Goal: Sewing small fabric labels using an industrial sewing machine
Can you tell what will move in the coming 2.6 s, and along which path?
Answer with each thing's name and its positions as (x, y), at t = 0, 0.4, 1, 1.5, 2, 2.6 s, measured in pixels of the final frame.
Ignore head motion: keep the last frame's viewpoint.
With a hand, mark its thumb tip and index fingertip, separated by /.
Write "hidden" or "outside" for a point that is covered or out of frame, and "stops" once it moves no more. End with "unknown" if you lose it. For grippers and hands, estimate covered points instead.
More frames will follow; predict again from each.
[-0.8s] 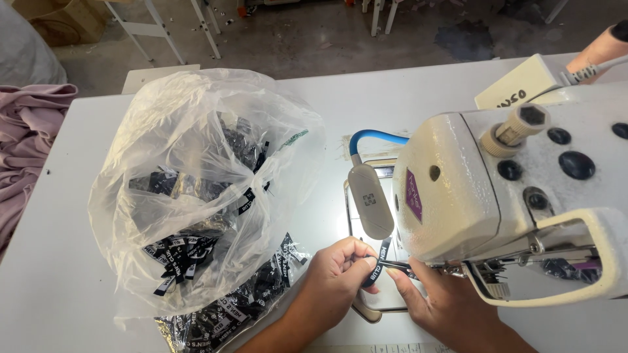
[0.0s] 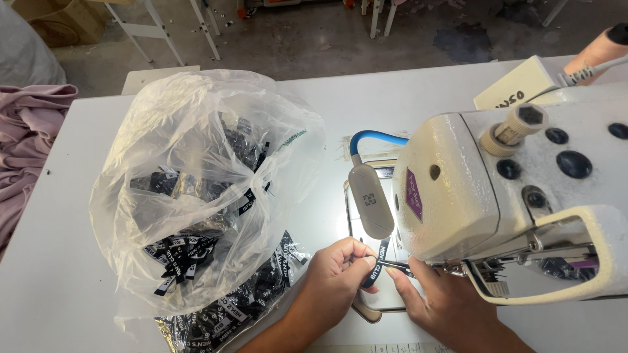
black fabric label with white lettering: (379, 263) (381, 267) (379, 265) (379, 262) (393, 284) (372, 252)
black thread snips: (401, 267) (398, 267) (401, 266) (403, 265) (411, 279) (403, 271)
left hand: (372, 260)/(375, 266) (375, 264)/(381, 269) (373, 260)/(375, 268) (372, 259)/(373, 265) (382, 278)/(383, 289) (370, 262)/(374, 269)
right hand: (395, 274)/(421, 283) (394, 272)/(417, 282) (395, 271)/(415, 272) (396, 271)/(404, 273) (395, 284)/(410, 293) (394, 277)/(410, 287)

